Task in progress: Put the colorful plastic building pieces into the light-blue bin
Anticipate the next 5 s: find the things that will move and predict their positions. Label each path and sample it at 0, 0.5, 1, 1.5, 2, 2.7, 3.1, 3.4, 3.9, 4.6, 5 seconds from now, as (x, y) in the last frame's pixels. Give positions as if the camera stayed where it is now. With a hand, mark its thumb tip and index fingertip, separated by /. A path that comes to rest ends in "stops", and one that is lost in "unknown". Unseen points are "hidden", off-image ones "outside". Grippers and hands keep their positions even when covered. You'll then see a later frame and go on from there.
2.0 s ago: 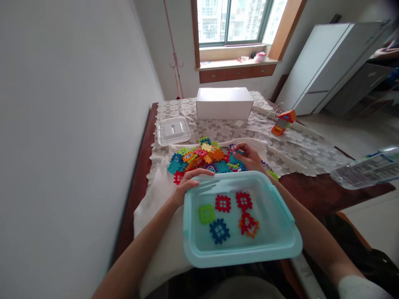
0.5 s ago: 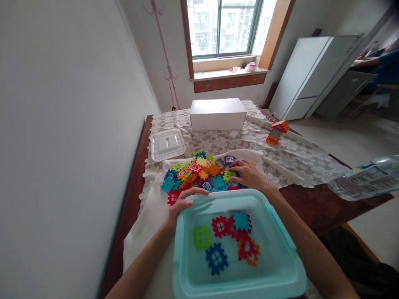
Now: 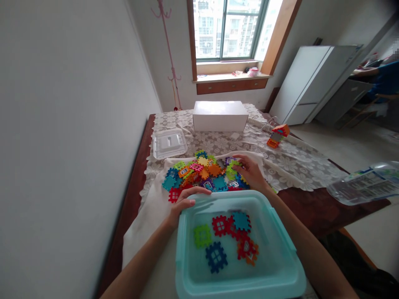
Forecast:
green and orange building pieces: (233, 169) (220, 177) (228, 170) (227, 227) (225, 256) stops
orange and lime building pieces: hidden hidden hidden hidden hidden (224, 168) (225, 168) (230, 164) (224, 226) (221, 236) (221, 236)
right hand: (233, 167)/(231, 159) (220, 176)/(215, 167) (227, 165)/(229, 160) (240, 171)/(233, 176) (225, 175)/(220, 169) (221, 174)/(220, 167) (224, 167)/(223, 168) (235, 158)/(231, 164) (235, 172)/(225, 182) (221, 180)/(217, 171) (222, 178)/(217, 175)

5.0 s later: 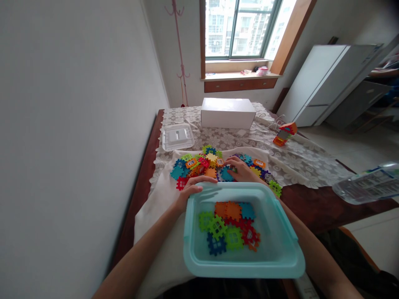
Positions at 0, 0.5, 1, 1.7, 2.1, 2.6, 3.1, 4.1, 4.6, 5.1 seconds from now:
teal and dark blue building pieces: (228, 174) (245, 167) (236, 238) (236, 238) (236, 238) (236, 238) (236, 238) hidden hidden hidden
teal and gray building pieces: hidden hidden (243, 160) (239, 167) (239, 168) (241, 167) (248, 165) (226, 241) stops
gray and blue building pieces: hidden hidden hidden hidden hidden hidden hidden (236, 166) (235, 170) (230, 198)
right hand: (227, 171)/(222, 168) (246, 163)/(243, 160) (236, 160)/(237, 153) (239, 164)/(237, 161) (240, 167)/(236, 163) (238, 166)/(240, 164) (257, 166)/(246, 161) (232, 167)/(236, 163) (233, 175)/(234, 170) unknown

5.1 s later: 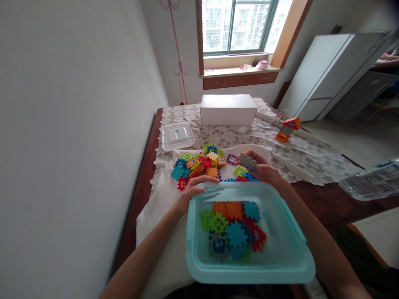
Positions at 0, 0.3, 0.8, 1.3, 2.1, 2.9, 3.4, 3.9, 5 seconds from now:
gray and blue building pieces: (232, 196) (228, 224) (211, 230) stops
orange window and yellow pieces: hidden (257, 165) (249, 162) (256, 171) (226, 219) stops

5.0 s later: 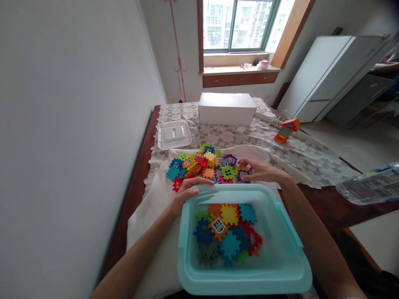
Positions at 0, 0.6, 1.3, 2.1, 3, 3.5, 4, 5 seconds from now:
purple window and yellow pieces: (244, 174) (245, 165) (224, 215) stops
green and gray window pieces: (227, 170) (227, 170) (229, 169) (253, 179) (246, 224) stops
blue building pieces: hidden hidden hidden (227, 171) (231, 170) (234, 165) (246, 225) (245, 235)
right hand: (240, 176)/(238, 168) (243, 161)/(244, 156) (226, 167)/(227, 156) (255, 175)/(245, 169) (233, 178)/(228, 167) (234, 166)/(233, 161) (248, 169)/(241, 168) (231, 166)/(230, 158)

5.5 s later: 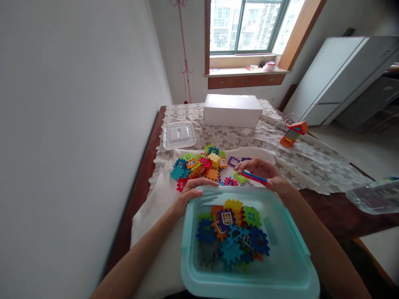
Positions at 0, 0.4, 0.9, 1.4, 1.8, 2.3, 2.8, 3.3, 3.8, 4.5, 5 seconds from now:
light-blue plastic bin: (246, 242) (245, 243) (245, 243) (244, 242) (246, 243) (246, 243) (246, 242) (246, 243) (247, 242) (257, 253) (262, 255)
dark blue and red building pieces: (253, 177) (254, 224) stops
purple frame building pieces: (240, 162) (240, 162) (237, 162) (238, 162) (241, 181) (230, 223) (230, 223) (230, 223) hidden hidden hidden
green and red building pieces: hidden (237, 179) (237, 179) (237, 179) (237, 177) (239, 175) (228, 177) (233, 165) (240, 218) (243, 247) (243, 247)
orange and purple building pieces: hidden hidden hidden hidden hidden hidden hidden hidden hidden (215, 176) (223, 188)
left hand: (203, 193)/(214, 188) (202, 192)/(211, 189) (203, 193)/(213, 188) (202, 192)/(212, 188) (202, 194)/(213, 188) (202, 194)/(214, 188) (202, 194)/(214, 188) (203, 194)/(214, 187) (203, 193)/(214, 188) (213, 202)/(222, 201) (215, 214)/(215, 207)
right hand: (268, 180)/(248, 170) (243, 164)/(244, 157) (236, 162)/(242, 160) (235, 164)/(238, 161) (259, 179)/(244, 174) (239, 181)/(234, 172) (228, 182)/(224, 175) (231, 170)/(232, 163) (272, 192)/(252, 192) (219, 183)/(217, 179) (226, 196)/(218, 188)

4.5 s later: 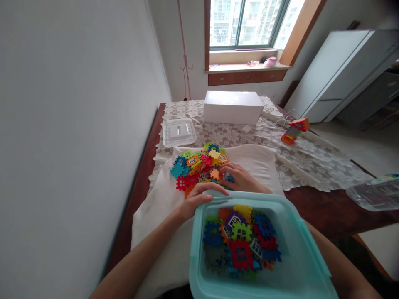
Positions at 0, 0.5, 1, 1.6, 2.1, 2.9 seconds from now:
orange and purple building pieces: (216, 174) (224, 186) (231, 174) (233, 172) (253, 176) (257, 236)
red building pieces: hidden hidden hidden hidden (241, 187) (241, 179)
left hand: (213, 200)/(223, 199) (215, 212)/(215, 205) (213, 206)/(210, 201) stops
right hand: (220, 181)/(217, 177) (226, 194)/(218, 186) (232, 179)/(227, 176) (230, 177)/(231, 173) (268, 181)/(252, 173) (238, 172)/(233, 168)

